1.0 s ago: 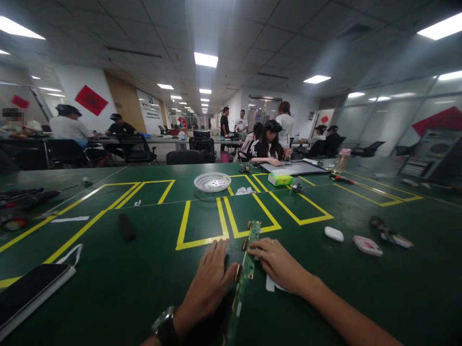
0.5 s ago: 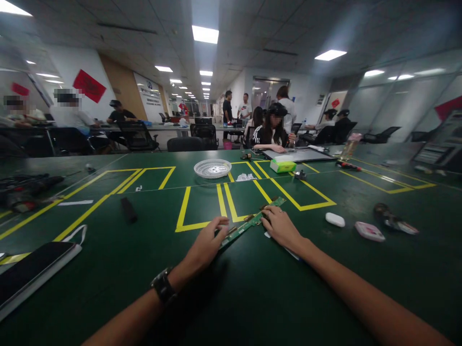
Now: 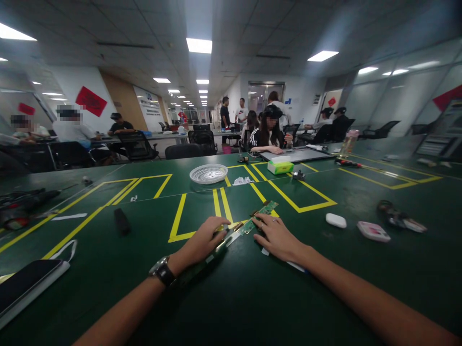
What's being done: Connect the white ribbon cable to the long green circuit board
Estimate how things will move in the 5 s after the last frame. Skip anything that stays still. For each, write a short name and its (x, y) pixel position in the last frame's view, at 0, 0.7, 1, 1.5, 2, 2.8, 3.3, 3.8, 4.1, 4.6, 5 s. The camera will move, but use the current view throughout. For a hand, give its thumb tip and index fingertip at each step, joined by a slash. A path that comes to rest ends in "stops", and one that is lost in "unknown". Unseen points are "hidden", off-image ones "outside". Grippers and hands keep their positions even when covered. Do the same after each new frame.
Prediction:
long green circuit board: (235, 235) (238, 283) (242, 281) (242, 278) (240, 279) (237, 278) (261, 218) (260, 217) (257, 220) (246, 267) (240, 278)
white ribbon cable: (289, 263) (289, 263) (283, 254) (261, 270) (261, 270) (289, 239) (289, 239) (289, 239) (289, 239) (289, 239) (298, 238)
left hand: (227, 231)/(232, 224) (237, 261)/(241, 237) (236, 266)/(239, 236) (237, 265)/(238, 235) (237, 265)/(241, 235) (228, 242)/(232, 224) (201, 215)/(211, 214) (207, 218)/(218, 220) (208, 219)/(219, 221) (224, 234)/(226, 223) (238, 264)/(238, 235)
right hand: (254, 236)/(251, 219) (251, 272)/(230, 266) (267, 235)/(264, 229) (251, 255)/(244, 249) (248, 257)/(239, 244) (249, 258)/(230, 256) (281, 212)/(278, 210) (284, 216)/(277, 208) (285, 213)/(277, 206) (265, 250)/(245, 246) (284, 217)/(283, 215)

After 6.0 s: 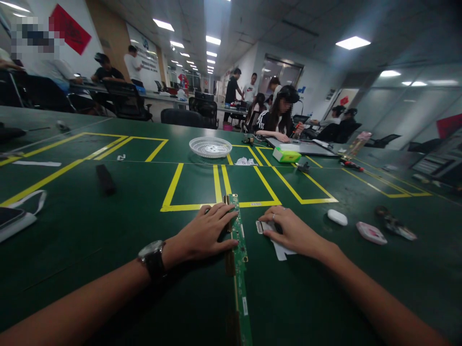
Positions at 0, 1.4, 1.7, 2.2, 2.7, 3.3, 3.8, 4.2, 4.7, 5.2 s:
white ribbon cable: (279, 247) (307, 225) (305, 224) (294, 229) (287, 235) (278, 243) (277, 241) (277, 240) (278, 236) (278, 235)
left hand: (239, 243)/(243, 214) (238, 242)/(242, 214) (237, 242)/(241, 214) (234, 232)/(242, 213) (236, 242)/(257, 232) (237, 238)/(255, 226) (238, 239)/(256, 225) (237, 238)/(257, 224) (235, 236)/(254, 217) (236, 239)/(255, 223)
right hand: (265, 231)/(257, 223) (281, 201)/(273, 209) (281, 204)/(272, 206) (273, 208)/(263, 210) unknown

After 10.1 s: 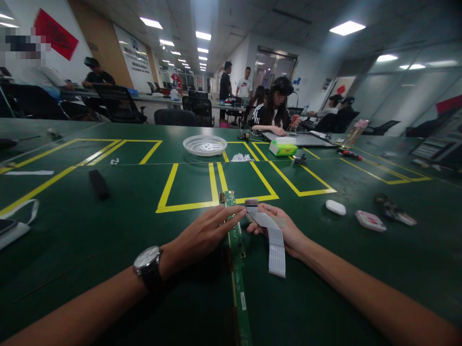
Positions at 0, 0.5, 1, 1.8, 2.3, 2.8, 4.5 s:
left hand: (227, 229)/(248, 215) (228, 226)/(245, 208) (227, 223)/(243, 202) (203, 235)/(218, 227) (40, 268)/(54, 281) (67, 252)/(78, 263) (37, 247)/(37, 256)
right hand: (257, 208)/(252, 209) (258, 207)/(252, 210) (258, 207)/(251, 209) (256, 209)/(246, 211) (253, 212)/(245, 212) (253, 213)/(247, 211) (255, 223)/(251, 209)

